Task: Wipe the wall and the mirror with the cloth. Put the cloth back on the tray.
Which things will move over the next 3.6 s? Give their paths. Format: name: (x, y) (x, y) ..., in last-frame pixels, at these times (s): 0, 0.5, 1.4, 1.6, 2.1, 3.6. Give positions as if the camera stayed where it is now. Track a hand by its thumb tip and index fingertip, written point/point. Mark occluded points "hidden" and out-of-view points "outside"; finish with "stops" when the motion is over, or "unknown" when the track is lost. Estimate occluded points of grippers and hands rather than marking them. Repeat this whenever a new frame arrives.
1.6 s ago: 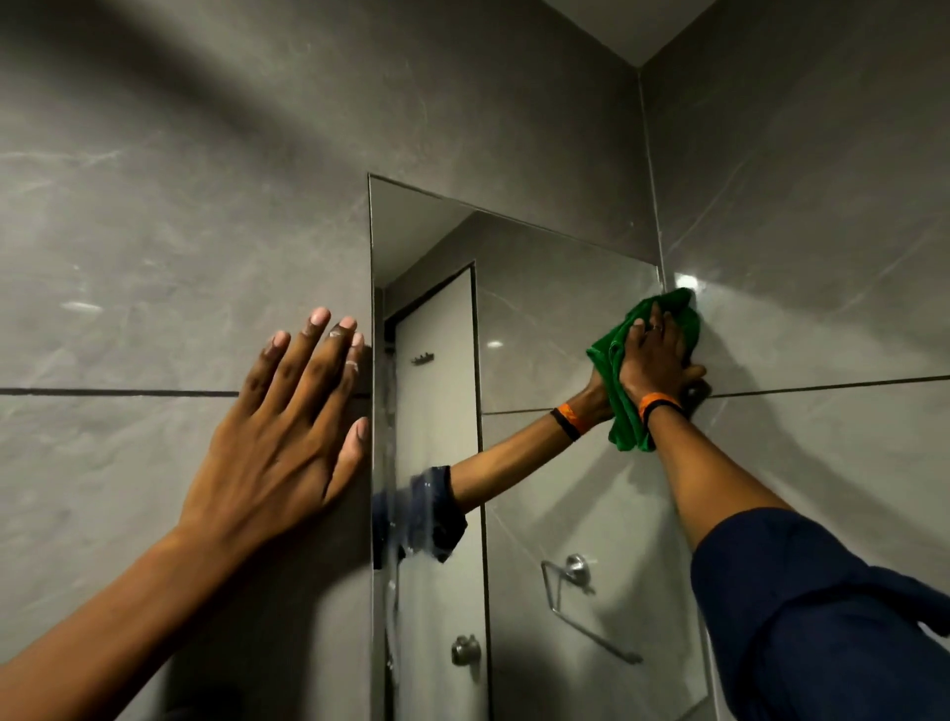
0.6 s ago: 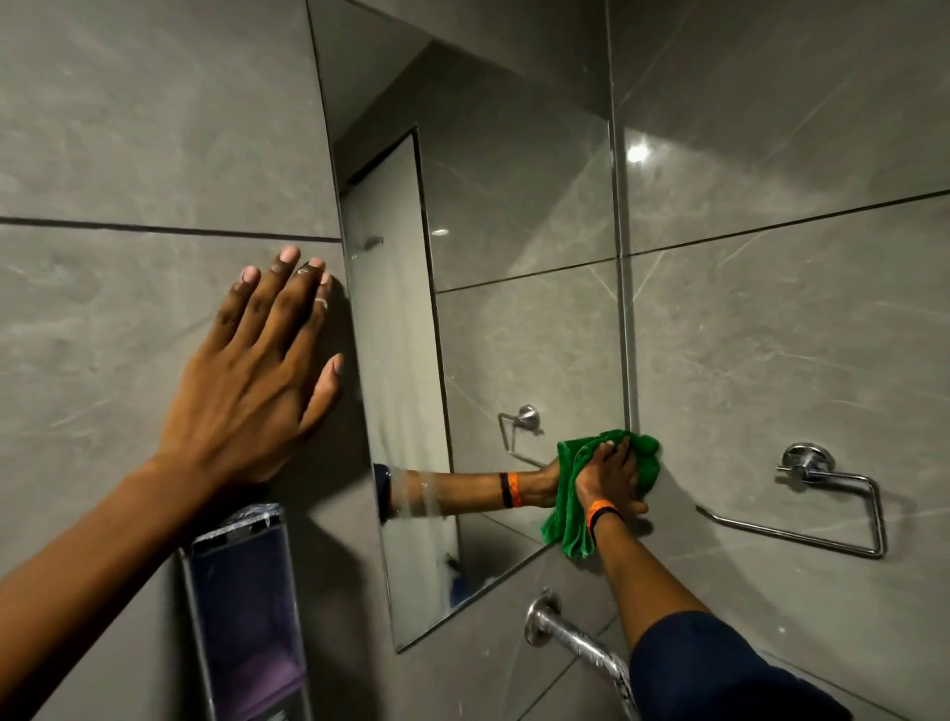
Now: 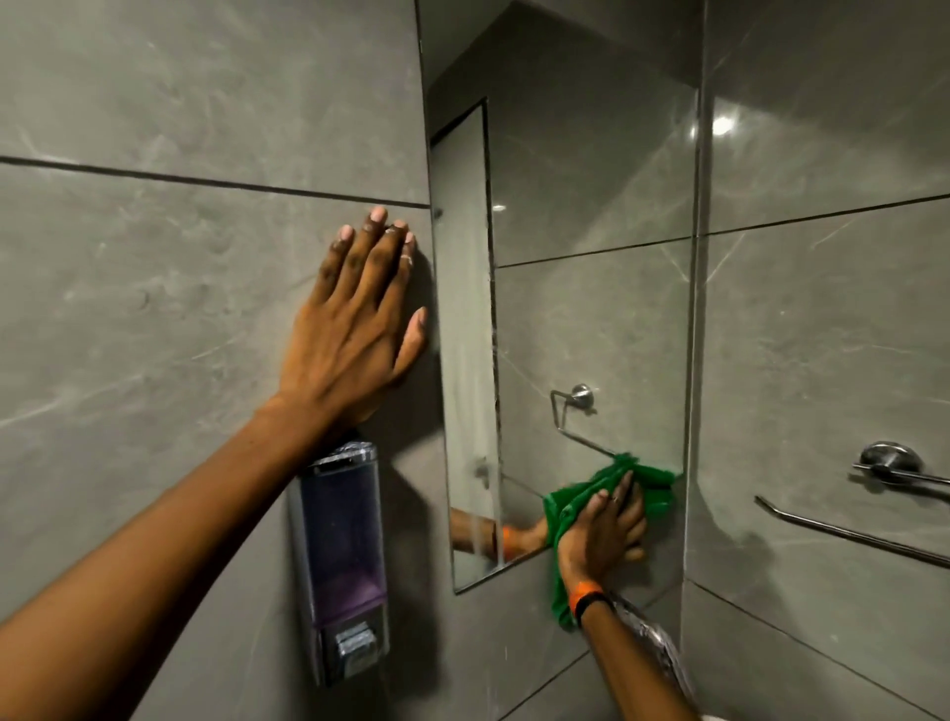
green cloth: (598, 523) (498, 509) (481, 126) (478, 88) (323, 32) outside
left hand: (424, 306)/(402, 227) (416, 303)/(398, 226) (358, 207)/(335, 130) (357, 194)/(329, 114) (174, 88)/outside outside
right hand: (602, 491)/(623, 476) (468, 515)/(491, 472) (447, 78)/(487, 48) (430, 36)/(474, 3) (283, 23)/outside outside

